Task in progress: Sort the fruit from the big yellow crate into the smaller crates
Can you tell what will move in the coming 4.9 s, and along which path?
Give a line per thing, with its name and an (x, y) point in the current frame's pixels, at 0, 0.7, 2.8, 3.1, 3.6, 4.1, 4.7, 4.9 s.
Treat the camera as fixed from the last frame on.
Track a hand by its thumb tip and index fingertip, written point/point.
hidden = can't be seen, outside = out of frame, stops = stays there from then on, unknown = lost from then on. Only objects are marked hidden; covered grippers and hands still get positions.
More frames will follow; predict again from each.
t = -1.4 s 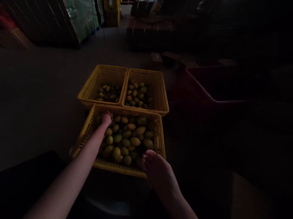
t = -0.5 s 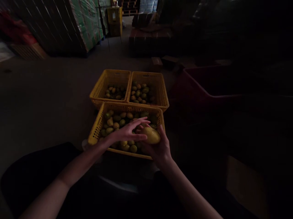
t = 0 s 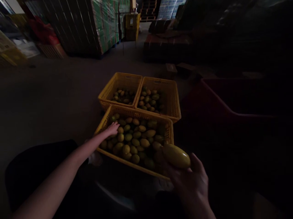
large yellow oval fruit: (176, 156) (164, 138) (137, 129) (137, 125) (141, 125) (137, 124) (144, 118) (146, 120)
small pale yellow fruit: hidden (115, 115) (124, 122) (123, 118) (128, 121) (119, 119) (123, 116) (122, 117)
left hand: (120, 131)/(120, 127) (115, 110)/(118, 116) (118, 107)/(126, 117) (122, 108)/(125, 112) (126, 112)/(129, 114) (117, 107)/(122, 109) (117, 105)/(124, 109) (120, 107)/(123, 110)
right hand: (186, 151)/(177, 146) (176, 123)/(163, 126) (148, 120)/(137, 121) (143, 117)/(137, 118) (149, 117)/(142, 120) (147, 121)/(141, 117) (154, 115)/(150, 113) (150, 115)/(148, 114)

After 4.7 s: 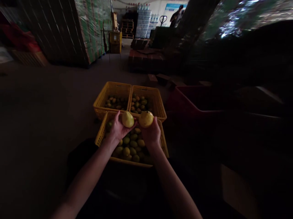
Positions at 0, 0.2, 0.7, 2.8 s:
large yellow oval fruit: (146, 119) (148, 120) (146, 122) (143, 125)

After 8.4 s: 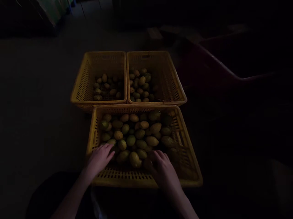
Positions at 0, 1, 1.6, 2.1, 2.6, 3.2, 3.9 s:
large dark green bumpy fruit: (104, 125) (117, 124) (173, 152) (170, 141) (160, 145) (146, 140) (137, 136)
yellow-green ridged fruit: hidden hidden hidden (122, 122) (111, 131) (117, 142) (109, 134)
left hand: (112, 151)/(113, 146) (118, 135)/(119, 122) (122, 124)/(120, 120) (126, 124)/(122, 121) (105, 126)/(118, 122) (114, 129)/(122, 129) (100, 119)/(110, 121)
right hand: (149, 159)/(147, 156) (155, 146)/(147, 142) (184, 148)/(181, 143) (189, 141)/(181, 137) (175, 134)/(160, 137) (155, 128)/(144, 134) (141, 132)/(140, 126)

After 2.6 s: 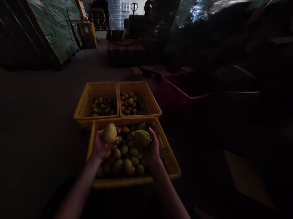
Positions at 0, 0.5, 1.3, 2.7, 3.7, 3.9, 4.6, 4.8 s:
large dark green bumpy fruit: (142, 139) (134, 138) (128, 137) (125, 134) (130, 137) stops
yellow-green ridged fruit: (110, 133) (114, 138) (109, 135) (108, 136) (109, 135) (109, 134) stops
left hand: (106, 129)/(115, 127) (113, 128)/(117, 130) (102, 125)/(109, 126) (105, 125)/(109, 127) (106, 130)/(110, 126) (106, 132)/(110, 127) (107, 132)/(112, 128) (106, 130)/(110, 125)
right hand: (148, 128)/(140, 132) (138, 127)/(132, 132) (130, 131)/(129, 128) (126, 130)/(126, 130) (134, 127)/(129, 129) (135, 128)/(130, 130) (133, 130)/(131, 132) (132, 131)/(129, 132)

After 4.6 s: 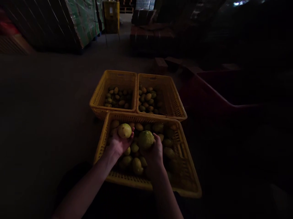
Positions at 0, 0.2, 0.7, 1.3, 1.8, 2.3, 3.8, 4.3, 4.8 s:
large dark green bumpy fruit: (146, 140) (145, 140) (147, 140) (147, 144) (149, 143) (154, 138) (161, 144) hidden hidden
yellow-green ridged fruit: (125, 131) (124, 129) (123, 130) (121, 135) (120, 136) (121, 126) (123, 98) hidden hidden
left hand: (121, 128)/(127, 125) (121, 126)/(126, 121) (120, 124)/(125, 118) (117, 122)/(124, 123) (117, 123)/(123, 122) (117, 122)/(125, 119) (103, 98)/(113, 102) (113, 145)/(114, 145) (113, 144)/(112, 147)
right hand: (152, 132)/(148, 134) (150, 133)/(147, 134) (150, 133)/(148, 132) (151, 132)/(149, 134) (151, 135)/(152, 134) (158, 130)/(151, 128) (166, 139)/(165, 132) unknown

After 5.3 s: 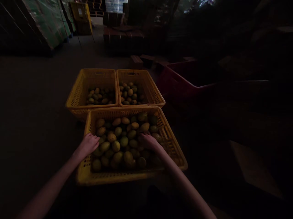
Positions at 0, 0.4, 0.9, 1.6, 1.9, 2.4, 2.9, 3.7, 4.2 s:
green bumpy oval fruit: hidden hidden hidden hidden hidden (119, 118) (120, 117) (111, 125) (116, 119)
olive-yellow oval fruit: (144, 127) (144, 127) (141, 132) (145, 129) (145, 127) (135, 124) (129, 123) (132, 131) (126, 129)
left hand: (98, 142)/(99, 144) (101, 141)/(102, 140) (102, 141)/(103, 139) (110, 125)/(112, 124) (109, 126)/(111, 124) (117, 116)/(118, 114) (114, 113)/(119, 115) (110, 114)/(115, 118) (108, 112)/(116, 114)
right hand: (142, 144)/(140, 140) (144, 140)/(140, 136) (141, 136)/(141, 127) (146, 132)/(146, 124) (145, 130)/(146, 123) (131, 126)/(137, 121) (133, 118)/(129, 119) (133, 123)/(129, 124) (130, 124)/(128, 122)

